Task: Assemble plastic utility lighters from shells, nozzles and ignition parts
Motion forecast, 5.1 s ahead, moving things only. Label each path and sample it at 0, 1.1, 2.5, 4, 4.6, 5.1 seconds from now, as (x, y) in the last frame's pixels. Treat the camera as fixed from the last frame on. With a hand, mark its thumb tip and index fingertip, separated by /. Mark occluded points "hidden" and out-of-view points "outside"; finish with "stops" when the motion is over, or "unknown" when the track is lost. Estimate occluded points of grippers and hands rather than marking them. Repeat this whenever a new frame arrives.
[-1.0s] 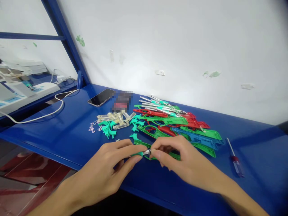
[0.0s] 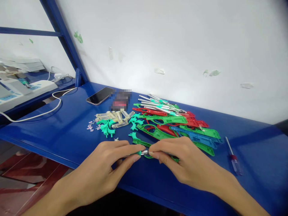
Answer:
metal nozzle tube with teal collar and wires: (137, 154) (131, 147) (134, 143) (130, 143) (122, 140) (122, 140)
green lighter shell half: (173, 159) (173, 159) (157, 152) (154, 150) (153, 151) (164, 154)
left hand: (137, 158)/(145, 147) (136, 148)/(142, 143) (132, 142)/(138, 142) (131, 141)/(138, 135) (95, 127)/(96, 129) (98, 124)/(100, 124)
right hand: (153, 153)/(148, 158) (149, 148)/(144, 149) (150, 145)/(145, 144) (143, 156)/(143, 144) (143, 156)/(143, 144) (151, 144)/(153, 138)

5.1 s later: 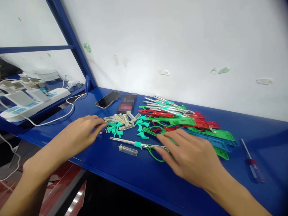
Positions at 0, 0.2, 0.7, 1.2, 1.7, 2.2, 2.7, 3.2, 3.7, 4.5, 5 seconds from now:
green lighter shell half: (164, 155) (164, 155) (164, 155) (171, 155) stops
teal plastic trigger: hidden hidden hidden hidden hidden hidden (113, 128) (113, 129) (113, 125) (153, 149) (153, 149)
left hand: (106, 126)/(108, 126) (111, 122)/(115, 120) (118, 124)/(121, 122) (110, 122)/(114, 122) (111, 123)/(114, 122) (111, 123)/(114, 121) (108, 125)/(115, 122) (114, 132)/(117, 130) (116, 126)/(112, 125) (153, 150)/(157, 147) (156, 155)/(158, 144)
right hand: (158, 145)/(159, 139) (178, 127)/(182, 137) (171, 131)/(177, 149) (177, 157)/(175, 154) (174, 157)/(178, 160) (172, 156)/(175, 161) (170, 157)/(175, 161) (173, 158)/(175, 160) (170, 155)/(174, 160) (169, 153)/(173, 157) (169, 153)/(173, 157)

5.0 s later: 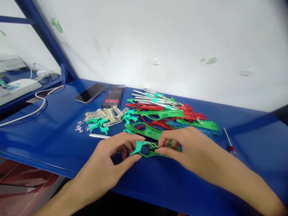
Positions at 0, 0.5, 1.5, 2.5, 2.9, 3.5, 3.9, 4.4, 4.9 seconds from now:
teal plastic trigger: (139, 147) (143, 144) (149, 148) (149, 147) (149, 148) (148, 147) (148, 147) (147, 143) (147, 143)
left hand: (141, 153)/(145, 141) (139, 146)/(148, 136) (144, 146)/(152, 136) (135, 143)/(146, 140) (131, 143)/(149, 139) (128, 142)/(149, 138) (129, 141)/(148, 136) (129, 140)/(145, 133) (129, 140)/(145, 134)
right hand: (157, 149)/(160, 153) (156, 149)/(160, 153) (155, 150)/(158, 154) (155, 148)/(159, 155) (154, 147)/(160, 155) (153, 146)/(160, 155) (152, 147)/(157, 156) (152, 147)/(156, 153) (156, 146)/(155, 149)

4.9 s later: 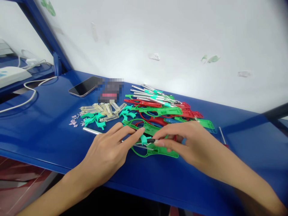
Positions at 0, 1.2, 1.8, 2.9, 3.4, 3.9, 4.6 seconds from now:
left hand: (126, 136)/(143, 130) (131, 137)/(144, 130) (136, 140)/(142, 136) (137, 138)/(140, 138) (133, 135)/(138, 137) (130, 135)/(134, 142) (124, 134)/(130, 146)
right hand: (154, 142)/(152, 146) (154, 144)/(159, 146) (155, 144)/(159, 148) (154, 143)/(159, 147) (154, 144)/(158, 148) (152, 138)/(153, 142) (153, 136)/(155, 138)

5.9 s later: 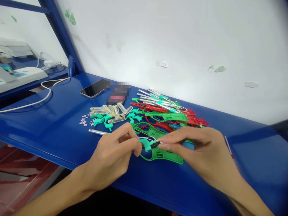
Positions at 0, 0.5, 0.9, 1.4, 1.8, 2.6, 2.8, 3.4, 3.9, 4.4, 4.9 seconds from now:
small black piezo igniter: (155, 145) (155, 144) (154, 145) (153, 146) (153, 146) (156, 146) (156, 147) (158, 150) (156, 143) (156, 145) (155, 146)
left hand: (129, 138)/(137, 157) (129, 138)/(138, 157) (128, 140)/(135, 159) (127, 146)/(131, 163) (127, 147)/(131, 163) (135, 140)/(134, 155) (134, 142)/(131, 158) (132, 144)/(130, 160) (129, 138)/(134, 153) (134, 139)/(149, 143) (134, 139)/(149, 145)
right hand: (157, 144)/(160, 147) (159, 143)/(159, 147) (160, 143)/(158, 148) (164, 143)/(156, 149) (166, 141)/(156, 151) (155, 149)/(159, 145) (158, 153)/(163, 141) (161, 157)/(166, 144) (153, 138)/(163, 159) (157, 137)/(172, 157) (156, 141)/(167, 161)

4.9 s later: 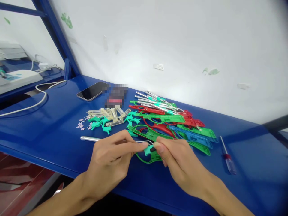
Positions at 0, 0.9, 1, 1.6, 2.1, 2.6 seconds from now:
metal nozzle tube with teal collar and wires: (97, 140) (103, 140) (103, 140) (103, 140) (104, 140) (106, 137)
small black piezo igniter: (153, 149) (158, 151) (157, 152) (157, 154) (157, 158) (155, 159)
left hand: (133, 142)/(148, 148) (145, 149)/(151, 147) (145, 149)/(150, 148) (144, 149)/(147, 150) (143, 148)/(147, 154) (141, 146)/(145, 151)
right hand: (154, 144)/(166, 163) (157, 147)/(168, 161) (158, 148)/(165, 160) (154, 155)/(163, 159) (152, 161)/(165, 163) (155, 158)/(164, 168)

